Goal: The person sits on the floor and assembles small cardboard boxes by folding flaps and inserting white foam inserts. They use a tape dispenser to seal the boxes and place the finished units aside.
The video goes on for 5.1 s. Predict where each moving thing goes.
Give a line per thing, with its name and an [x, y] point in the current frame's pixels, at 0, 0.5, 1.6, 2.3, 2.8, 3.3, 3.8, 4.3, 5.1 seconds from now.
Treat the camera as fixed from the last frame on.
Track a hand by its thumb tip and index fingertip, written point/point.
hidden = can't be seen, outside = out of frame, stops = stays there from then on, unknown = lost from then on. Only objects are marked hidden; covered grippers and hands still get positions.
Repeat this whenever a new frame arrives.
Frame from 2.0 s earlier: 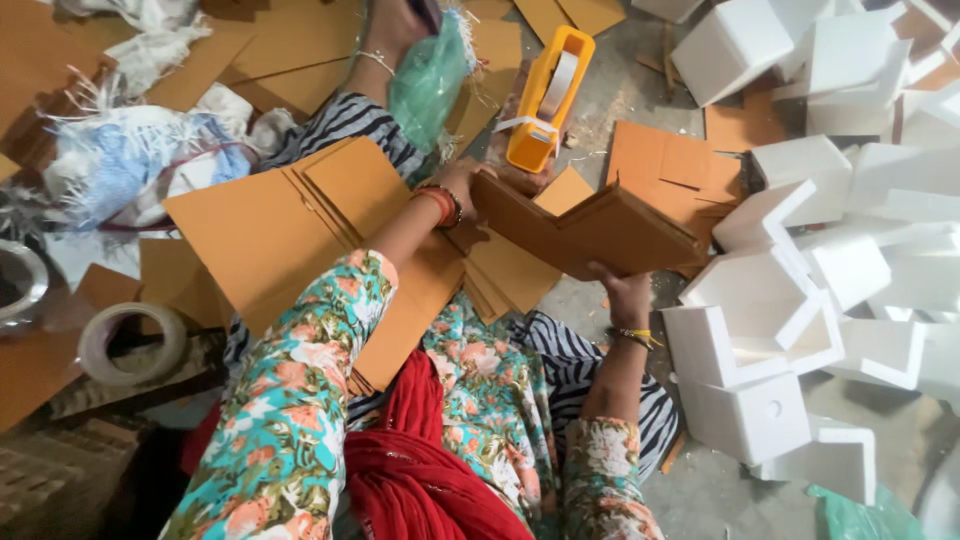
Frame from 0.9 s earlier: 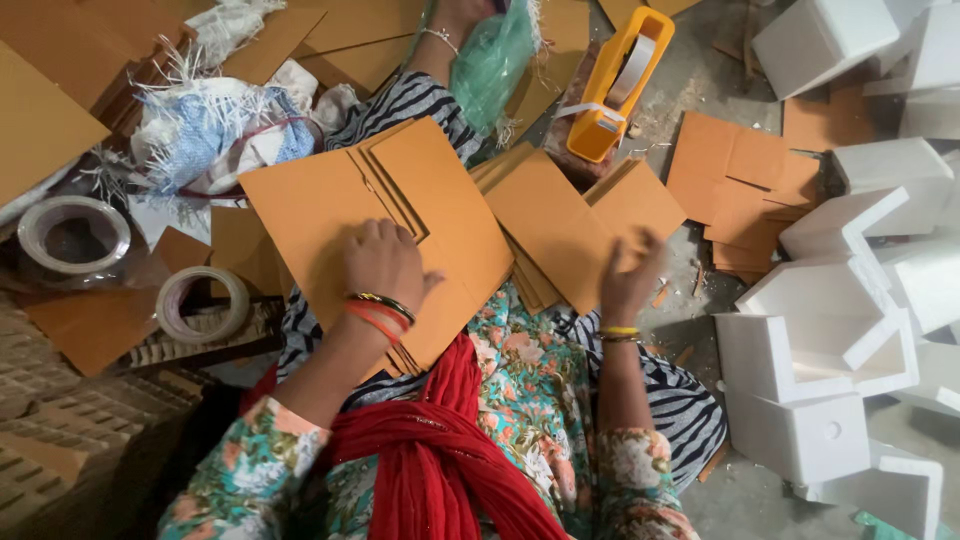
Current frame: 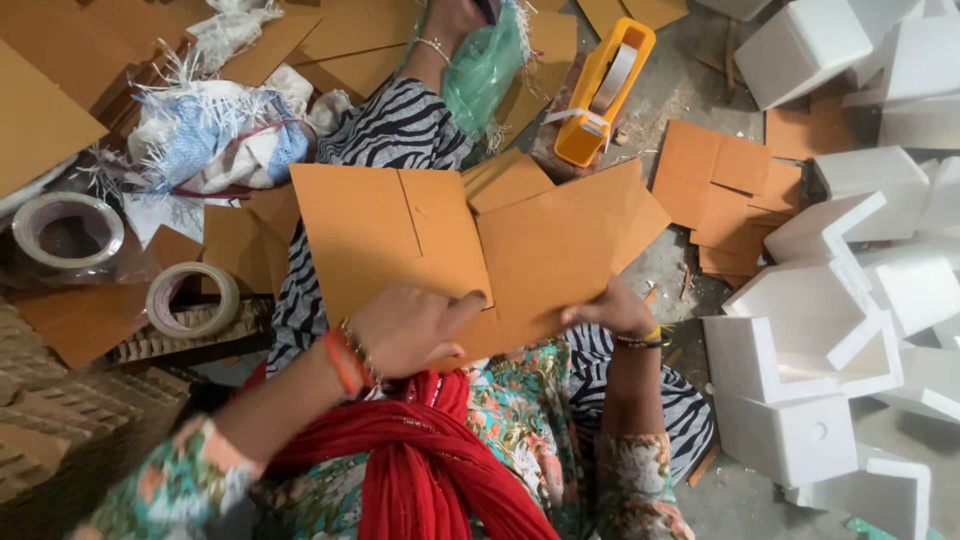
stack of L-shaped tan cardboard cutouts: [518, 187] [518, 187] [518, 187] [518, 187] [518, 187] [518, 187] [570, 245] [557, 260] [556, 254]
bundle of long tan cardboard cutouts: [465, 262] [519, 287] [540, 186] [576, 215] [541, 256] [532, 281] [396, 83] [443, 128] hidden
left hand: [460, 352]/[463, 298] [424, 226]/[394, 166] [458, 244]/[453, 208] [526, 238]/[531, 204] [509, 238]/[526, 208] [521, 240]/[537, 207] [367, 130]/[380, 112] [403, 158]/[409, 149] [537, 358]/[538, 359]
right hand: [564, 314]/[558, 279] [663, 283]/[655, 249] [624, 255]/[630, 245] [638, 272]/[693, 237] [628, 270]/[645, 247] [616, 273]/[643, 246] [623, 270]/[661, 249] [613, 263]/[637, 263] [607, 290]/[606, 285]

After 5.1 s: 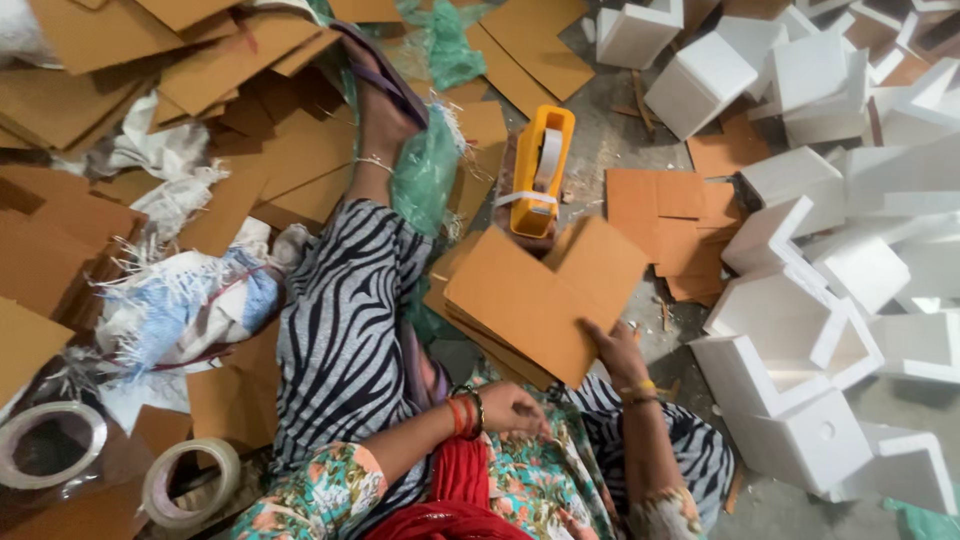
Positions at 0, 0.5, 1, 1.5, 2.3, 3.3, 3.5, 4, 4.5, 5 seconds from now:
stack of L-shaped tan cardboard cutouts: [533, 303] [520, 298] [513, 299] [502, 291] [510, 270] stops
white foam corner piece: [777, 315] [777, 315] [645, 319] [563, 326] [556, 312] [546, 301] [550, 300] [559, 297] [553, 283] [548, 269]
orange cardboard liner: [653, 207] [653, 207] [653, 207] [653, 207] [653, 207] [610, 181] [631, 191] [649, 147] [580, 289] [579, 304]
L-shaped tan cardboard sheet: [543, 293] [521, 297] [518, 293] [509, 283] [580, 259] [574, 250] [579, 246] [586, 245] [599, 249] [572, 243]
left hand: [545, 411]/[545, 409] [472, 312]/[450, 261] [467, 308]/[440, 259] [476, 295]/[460, 257] [523, 303]/[534, 254] [523, 285]/[520, 240] [522, 290]/[525, 241] [540, 281]/[541, 239] [532, 290]/[532, 273] [536, 277]/[540, 248]
right hand: [589, 324]/[587, 317] [734, 349]/[751, 325] [687, 377]/[679, 330] [590, 324]/[615, 310] [603, 242]/[647, 216] [604, 223]/[630, 213] [591, 224]/[622, 207] [635, 245]/[655, 173] [552, 346]/[553, 301] [558, 366]/[540, 323]

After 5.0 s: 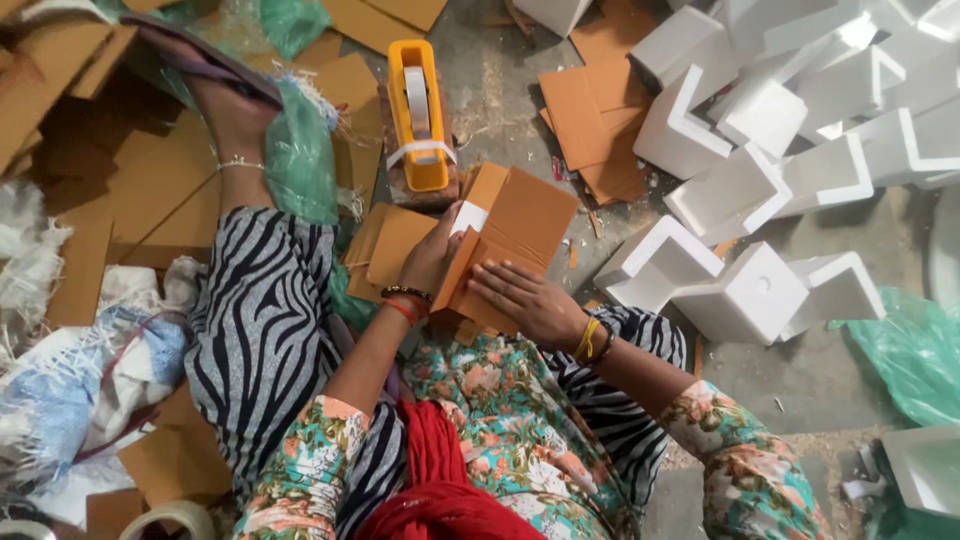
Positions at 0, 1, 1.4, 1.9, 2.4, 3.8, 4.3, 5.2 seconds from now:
stack of L-shaped tan cardboard cutouts: [393, 252] [393, 252] [393, 252] [393, 252] [430, 268] [226, 262] stops
white foam corner piece: [471, 222] [492, 281] [476, 272] [460, 256] [422, 242] [431, 234] [471, 269] [429, 231]
orange cardboard liner: [507, 247] [486, 315] [473, 310] [462, 300] [414, 289] [428, 288] [454, 303] [421, 284]
L-shaped tan cardboard sheet: [486, 187] [480, 229] [477, 248] [465, 234] [429, 221] hidden hidden hidden
left hand: [461, 235]/[457, 204] [445, 307]/[444, 248] [441, 302]/[426, 240] [423, 269]/[441, 232] [382, 260]/[404, 220] [404, 253]/[421, 213] [428, 274]/[456, 247] [430, 242]/[422, 204]
right hand: [508, 315]/[476, 280] [601, 261]/[587, 254] [521, 273]/[510, 266] [539, 234]/[548, 220] [504, 259]/[520, 251] [443, 210]/[442, 191] [474, 236]/[464, 235] [452, 189]/[446, 180]

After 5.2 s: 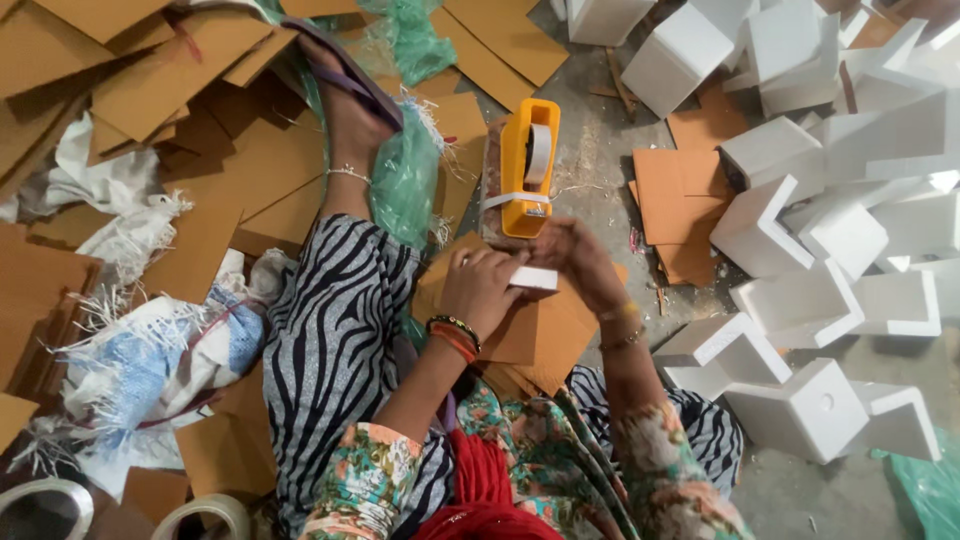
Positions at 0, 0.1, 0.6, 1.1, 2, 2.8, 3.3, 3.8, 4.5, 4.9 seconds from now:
white foam corner piece: [525, 280] [528, 283] [524, 276] [524, 271] [526, 274] [522, 279] [526, 282] [632, 365] [536, 315] [542, 320]
orange cardboard liner: [510, 330] [512, 333] [513, 330] [510, 328] [509, 329] [507, 336] [508, 332] [603, 374] hidden hidden
L-shaped tan cardboard sheet: hidden hidden hidden hidden hidden hidden hidden [625, 309] [543, 316] [547, 331]
left hand: [522, 291]/[526, 254] [522, 293]/[528, 262] [513, 287]/[520, 260] [504, 281]/[518, 256] [522, 277]/[518, 246] [520, 291]/[517, 261] [507, 298]/[522, 270] [568, 331]/[565, 289] [517, 282]/[511, 262] [532, 287]/[521, 263]
right hand: [550, 245]/[543, 234] [555, 201]/[550, 208] [520, 295]/[534, 302] [525, 235]/[527, 241] [528, 282]/[529, 255] [519, 300]/[534, 286] [524, 258]/[515, 260] [674, 329]/[641, 299] [536, 224]/[543, 232] [540, 289]/[552, 263]

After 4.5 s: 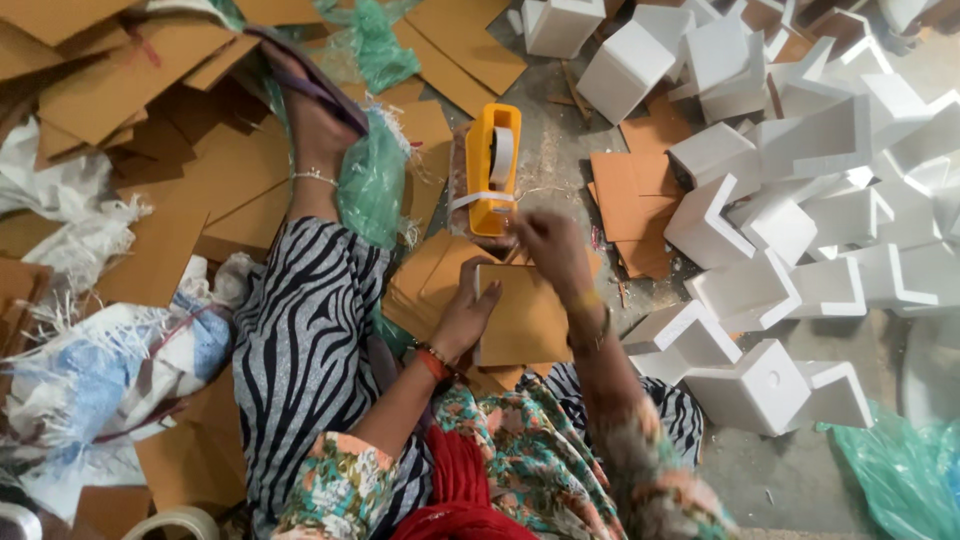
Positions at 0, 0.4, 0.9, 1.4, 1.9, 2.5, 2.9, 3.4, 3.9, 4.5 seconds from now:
white foam corner piece: [518, 315] [524, 319] [521, 320] [588, 390] hidden hidden hidden hidden hidden hidden
L-shaped tan cardboard sheet: [525, 315] [529, 330] [527, 325] [612, 399] hidden hidden hidden hidden hidden hidden
white foam corner piece: [708, 224] [708, 224] [708, 224] [708, 224] [708, 224] [708, 224] [730, 242] [579, 335] [566, 342] [557, 316]
L-shaped tan cardboard sheet: hidden hidden hidden [532, 292] [532, 292] [532, 292] [538, 295] [488, 292] [491, 293] [599, 255]
left hand: [498, 283]/[490, 263] [513, 287]/[501, 264] [525, 311]/[500, 270] [576, 442]/[592, 369] [509, 341]/[513, 321] [464, 298]/[450, 258] [461, 301]/[451, 256] [433, 278]/[435, 263] [432, 275]/[434, 256] [496, 320]/[493, 262]
right hand: [514, 225]/[521, 232] [521, 288]/[531, 263] [506, 236]/[513, 253] [586, 333]/[584, 289] [810, 206]/[796, 194] [705, 263]/[706, 249] [693, 263]/[694, 234] [550, 320]/[557, 269] [567, 332]/[574, 281] [582, 240]/[597, 216]

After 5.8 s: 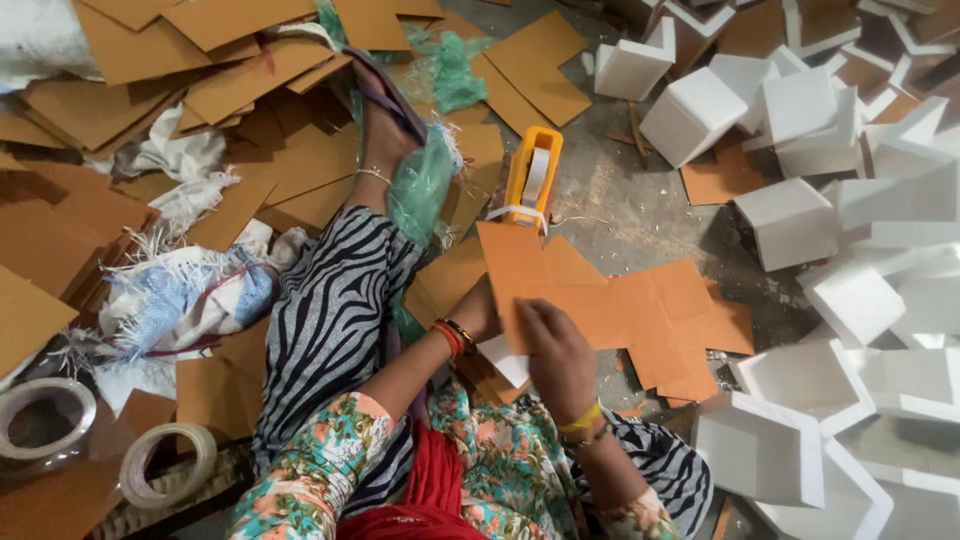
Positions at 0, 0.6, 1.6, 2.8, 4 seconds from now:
white foam corner piece: [507, 357] [516, 292] [547, 287] [436, 233] [457, 254]
orange cardboard liner: [547, 288] [527, 351] [535, 342] [460, 307] [466, 313]
left hand: [518, 300]/[517, 274] [515, 295]/[518, 270] [526, 319]/[527, 264] [484, 270]/[483, 235] [463, 272]/[491, 249]
right hand: [538, 337]/[522, 302] [533, 399]/[509, 365] [608, 332]/[586, 323] [522, 251]/[514, 249] [518, 234]/[514, 244]

